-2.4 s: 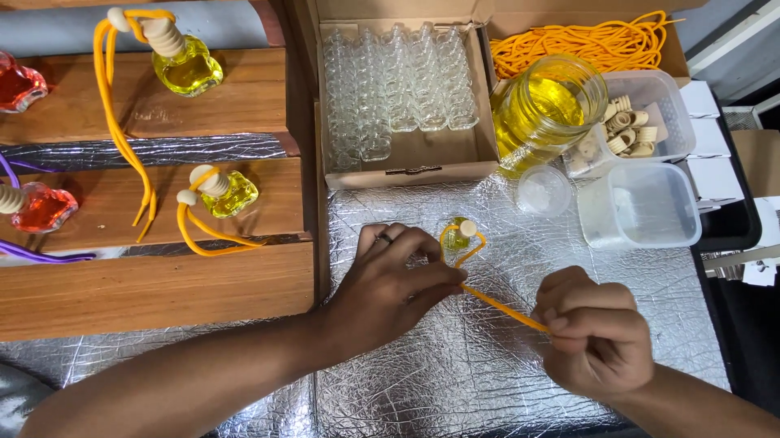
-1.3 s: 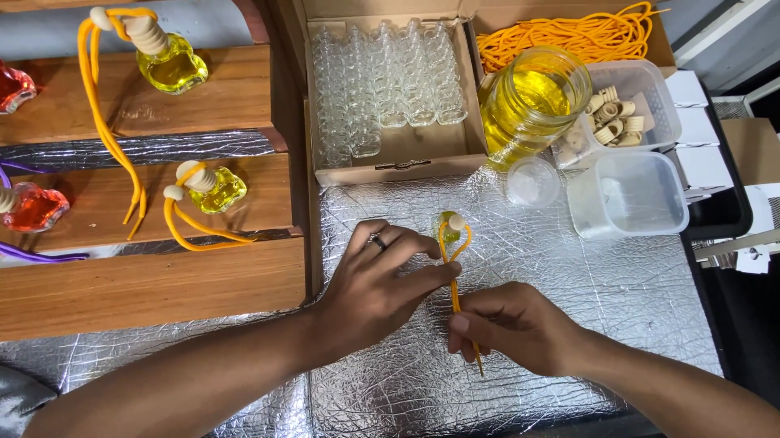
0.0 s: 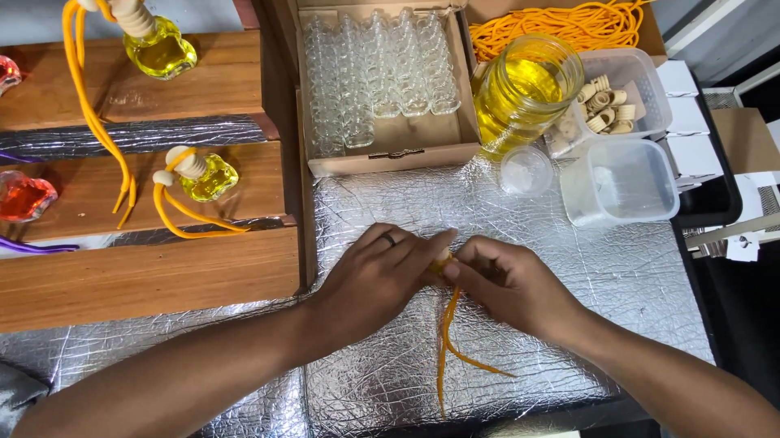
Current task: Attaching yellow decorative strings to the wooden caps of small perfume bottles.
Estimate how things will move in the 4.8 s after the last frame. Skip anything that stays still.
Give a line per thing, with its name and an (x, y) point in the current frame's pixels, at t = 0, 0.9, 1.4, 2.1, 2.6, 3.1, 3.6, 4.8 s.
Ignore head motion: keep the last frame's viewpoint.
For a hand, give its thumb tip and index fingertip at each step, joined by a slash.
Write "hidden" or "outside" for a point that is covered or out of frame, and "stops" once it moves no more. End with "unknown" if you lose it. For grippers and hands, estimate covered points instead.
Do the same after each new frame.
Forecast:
yellow-orange string with wooden bead: (448, 322) (476, 312) (478, 320) (514, 325) (515, 326) (512, 326) (499, 295) (441, 306)
left hand: (440, 270)/(450, 237) (425, 268)/(447, 234) (420, 267)/(445, 242) (426, 273)/(450, 246) (427, 273)/(450, 249) (424, 272)/(448, 249) (426, 277)/(449, 257) (438, 258)/(434, 273)
right hand: (453, 270)/(455, 283) (469, 256)/(462, 269) (463, 262)/(450, 275) (462, 266)/(452, 272) (461, 266)/(451, 270) (463, 269)/(454, 270) (473, 237)/(451, 249) (466, 259)/(459, 233)

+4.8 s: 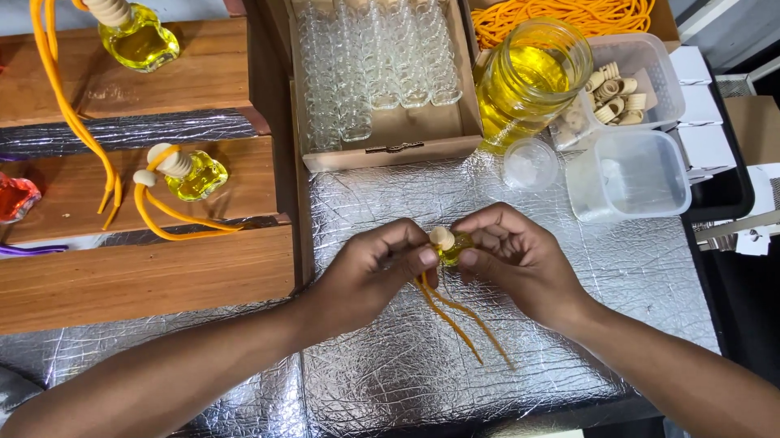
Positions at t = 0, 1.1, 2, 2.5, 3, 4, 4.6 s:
small yellow perfume bottle with wooden cap: (450, 246) (451, 253) (452, 270) (459, 274) (459, 301) (447, 247) (457, 218)
yellow-orange string with wooden bead: (441, 307) (343, 349) (392, 286) (400, 281) (405, 288) (393, 258) (405, 239)
left hand: (438, 257)/(434, 272) (426, 267)/(431, 274) (441, 286)/(437, 290) (439, 281)/(441, 289) (436, 294)/(435, 313) (421, 260)/(431, 268) (421, 252)/(422, 265)
right hand: (467, 256)/(460, 229) (467, 258)/(453, 235) (442, 290)/(435, 264) (443, 290)/(437, 272) (433, 305)/(441, 296) (457, 261)/(448, 241) (460, 232)/(461, 212)

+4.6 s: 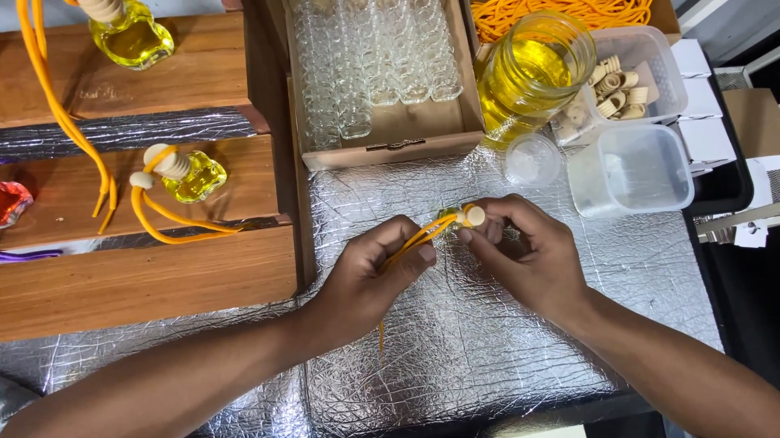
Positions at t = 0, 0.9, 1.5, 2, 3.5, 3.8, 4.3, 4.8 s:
small yellow perfume bottle with wooden cap: (463, 220) (445, 217) (441, 199) (437, 192) (432, 186) stops
yellow-orange string with wooden bead: (412, 243) (411, 217) (406, 211) (401, 208) (398, 208) (388, 203) (354, 171) (354, 171)
left hand: (429, 256)/(429, 269) (420, 261)/(424, 205) (421, 262)/(416, 193) (419, 262)/(413, 190) (446, 294)/(462, 311) (406, 254)/(414, 250) (416, 254)/(415, 223) (429, 259)/(416, 191)
right hand: (465, 235)/(467, 214) (462, 238)/(460, 210) (468, 233)/(457, 197) (462, 239)/(452, 189) (452, 257)/(450, 194) (454, 261)/(443, 213) (451, 258)/(442, 212) (450, 255)/(448, 195)

